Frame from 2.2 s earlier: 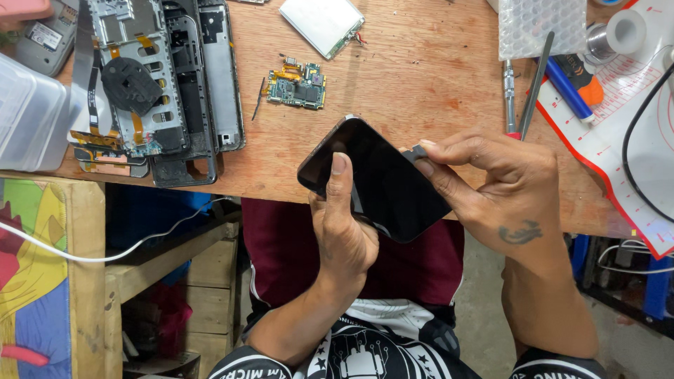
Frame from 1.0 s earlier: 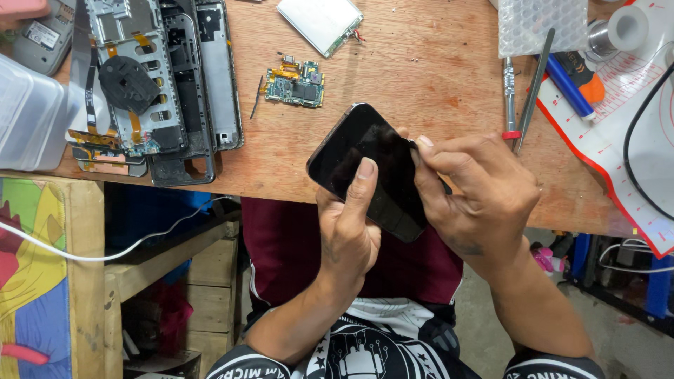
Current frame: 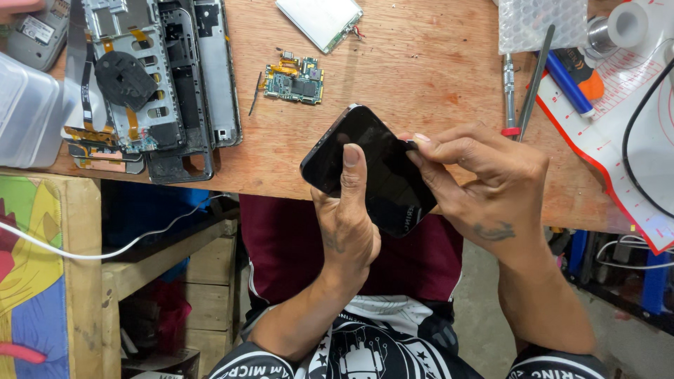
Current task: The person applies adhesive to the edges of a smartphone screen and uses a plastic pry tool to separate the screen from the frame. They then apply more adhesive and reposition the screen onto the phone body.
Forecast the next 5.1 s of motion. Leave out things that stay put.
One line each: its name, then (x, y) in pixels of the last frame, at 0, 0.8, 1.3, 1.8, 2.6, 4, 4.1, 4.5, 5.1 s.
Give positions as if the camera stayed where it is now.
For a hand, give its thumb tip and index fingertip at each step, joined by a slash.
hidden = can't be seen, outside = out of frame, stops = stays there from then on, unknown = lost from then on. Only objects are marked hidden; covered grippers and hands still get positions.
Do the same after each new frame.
black smartphone: (371, 171) (372, 163) (376, 171) (380, 176) (387, 193) (394, 260) (392, 260) (391, 259) (393, 266)
metal razor blade: (411, 144) (414, 137) (416, 147) (423, 149) (452, 154) hidden hidden hidden (412, 193)
left hand: (354, 153)/(361, 136) (382, 157)/(376, 130) (362, 152)/(368, 135) (362, 161)/(367, 146) (380, 172)/(403, 145) (391, 264)/(421, 227) (393, 266)/(424, 227) (391, 269)/(418, 243) (404, 280)/(422, 261)
right hand: (416, 154)/(423, 145) (422, 147)/(429, 147) (422, 157)/(429, 146) (427, 160)/(435, 149) (448, 157)/(462, 148) (411, 179)/(406, 169) (418, 176)/(406, 171) (415, 188)/(409, 179) (429, 193)/(413, 180)

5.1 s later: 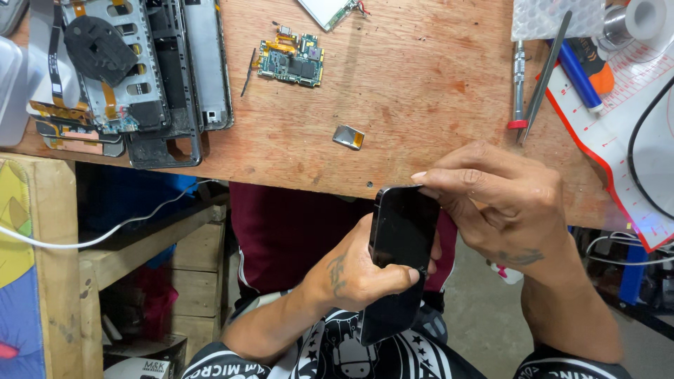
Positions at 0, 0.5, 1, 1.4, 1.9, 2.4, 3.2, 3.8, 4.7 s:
black smartphone: (398, 263) (395, 263) (393, 268) (389, 270) (391, 269) (394, 270) (390, 253) (378, 225) (378, 153)
metal razor blade: (421, 186) (424, 191) (422, 199) (418, 208) (417, 207) (421, 208) (413, 201) (383, 153) (391, 51)
left hand: (410, 278)/(428, 258) (422, 284)/(427, 259) (421, 283)/(420, 251) (418, 291)/(418, 266) (421, 290)/(416, 267) (415, 296)/(429, 259) (393, 202)/(389, 241) (349, 161)/(348, 214) (362, 53)/(373, 114)
right hand: (439, 186)/(424, 172) (434, 196)/(426, 178) (440, 205)/(426, 186) (442, 210)/(418, 194) (433, 211)/(418, 191) (441, 210)/(428, 193) (434, 198)/(428, 183) (533, 17)/outside (514, 54)/(528, 18)

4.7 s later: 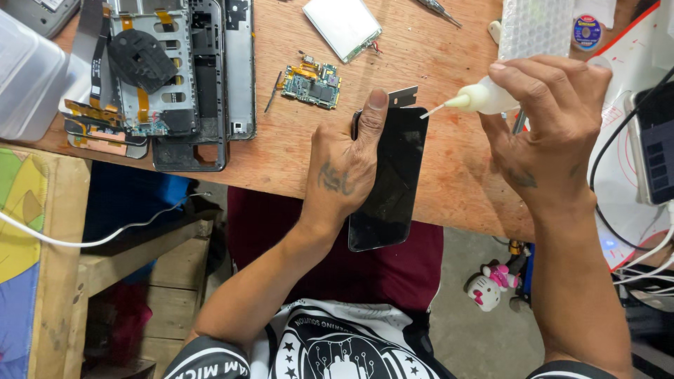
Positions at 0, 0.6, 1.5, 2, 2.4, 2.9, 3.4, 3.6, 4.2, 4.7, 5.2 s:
black smartphone: (385, 177) (386, 180) (385, 181) (386, 180) (387, 181) (386, 181) (384, 181) (384, 182) (384, 182) (393, 180) (426, 188)
needle-tip squeeze bottle: (500, 94) (496, 94) (497, 97) (499, 98) (499, 99) (502, 102) (507, 105) (508, 105) (516, 110) (494, 65) (494, 71)
left hand: (380, 96)/(380, 145) (379, 95)/(376, 148) (377, 94)/(381, 154) (376, 95)/(379, 159) (377, 96)/(378, 160) (377, 98)/(379, 158) (375, 97)/(373, 159) (374, 97)/(373, 158) (372, 98)/(369, 157) (390, 97)/(384, 149) (429, 108)/(421, 152)
right hand: (490, 108)/(501, 83) (501, 115)/(498, 90) (503, 115)/(499, 92) (508, 117)/(502, 94) (504, 121)/(502, 97) (511, 120)/(504, 99) (515, 124)/(509, 103) (514, 126)/(510, 102) (528, 130)/(519, 101) (458, 79)/(509, 46) (454, 120)/(459, 104)

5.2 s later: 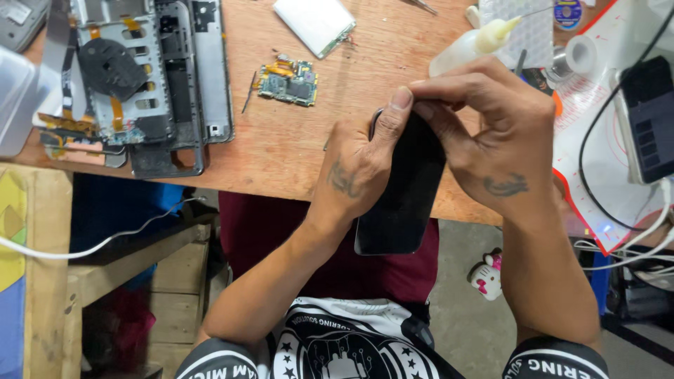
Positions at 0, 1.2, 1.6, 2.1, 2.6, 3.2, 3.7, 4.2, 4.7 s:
black smartphone: (402, 179) (389, 186) (388, 190) (385, 189) (387, 184) (395, 165) (379, 113) (359, 124) (359, 130)
metal razor blade: hidden (422, 112) (418, 117) (415, 122) (420, 122) (437, 106) (397, 30) (373, 39) (366, 44)
left hand: (397, 98)/(397, 143) (360, 133)/(421, 143) (358, 138)/(421, 148) (353, 145)/(418, 153) (430, 203)/(419, 149) (432, 211)/(425, 140) (420, 103)/(396, 70) (391, 91)/(344, 30) (402, 121)/(350, 39)
right hand: (424, 108)/(426, 91) (430, 106)/(437, 101) (429, 116)/(435, 108) (423, 118)/(422, 120) (434, 121)/(434, 116) (444, 104)/(450, 93) (408, 16)/(403, 11) (382, 31)/(385, 18) (375, 35)/(377, 26)

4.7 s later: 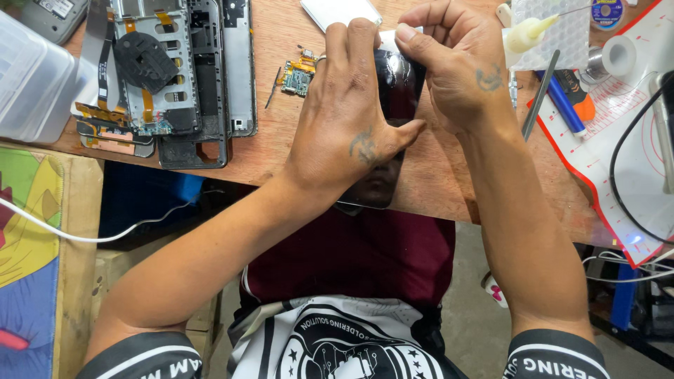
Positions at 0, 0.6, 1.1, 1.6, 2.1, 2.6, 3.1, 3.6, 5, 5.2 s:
black smartphone: (379, 128) (370, 129) (370, 135) (378, 143) (384, 142) (374, 146) (371, 158) (371, 168) (370, 174) (369, 173)
metal razor blade: (394, 40) (396, 44) (412, 55) (426, 66) (433, 67) (421, 71) (426, 93) (436, 121) (438, 135) (438, 133)
orange and black pry tool: (575, 95) (575, 95) (575, 95) (575, 95) (590, 102) (599, 98) (617, 172) (589, 125) (519, 142) (514, 142)
left hand: (425, 122)/(377, 35) (416, 86)/(360, 36) (393, 36)/(375, 77) (408, 45)/(394, 82) (414, 42)/(393, 83) (406, 50)/(389, 87) (414, 71)/(386, 104) (427, 97)/(391, 114) (430, 111)/(397, 126) (432, 110)/(402, 122)
right hand: (404, 32)/(406, 22) (403, 38)/(405, 27) (430, 69)/(434, 44) (586, 119)/(597, 97) (563, 115)/(589, 100) (590, 119)/(610, 113) (618, 188)/(623, 181) (583, 135)/(585, 139) (500, 141)/(494, 140) (499, 141)/(496, 131)

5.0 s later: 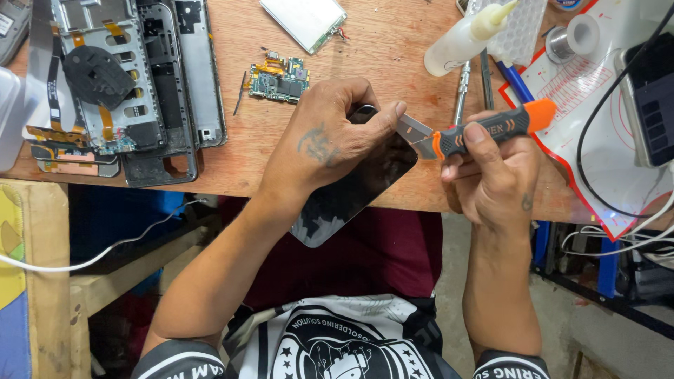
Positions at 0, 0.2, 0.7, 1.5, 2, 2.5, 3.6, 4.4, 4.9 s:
black smartphone: (350, 176) (349, 175) (352, 173) (345, 169) (342, 160) (343, 158) (348, 155) (355, 147) (367, 155)
metal razor blade: (413, 130) (413, 128) (417, 130) (415, 134) (413, 133) (417, 136) (419, 122) (418, 105) (434, 112)
orange and black pry tool: (487, 132) (482, 131) (488, 136) (470, 161) (463, 153) (464, 158) (469, 160) (480, 151) (476, 151)
silver screwdriver with red cap: (461, 97) (461, 97) (461, 97) (461, 97) (450, 94) (446, 89) stops
left hand: (402, 107)/(372, 125) (404, 105)/(377, 120) (408, 106)/(377, 118) (408, 113)/(378, 110) (415, 170)/(392, 89) (407, 174)/(401, 94) (409, 152)/(409, 109) (408, 138)/(400, 94) (418, 145)/(417, 100)
right hand: (476, 130)/(471, 129) (475, 130)/(472, 119) (477, 132)/(474, 120) (432, 172)/(458, 130) (435, 163)/(429, 153) (436, 171)/(431, 160) (434, 165)/(451, 153) (442, 154)/(465, 142) (465, 127)/(478, 107)

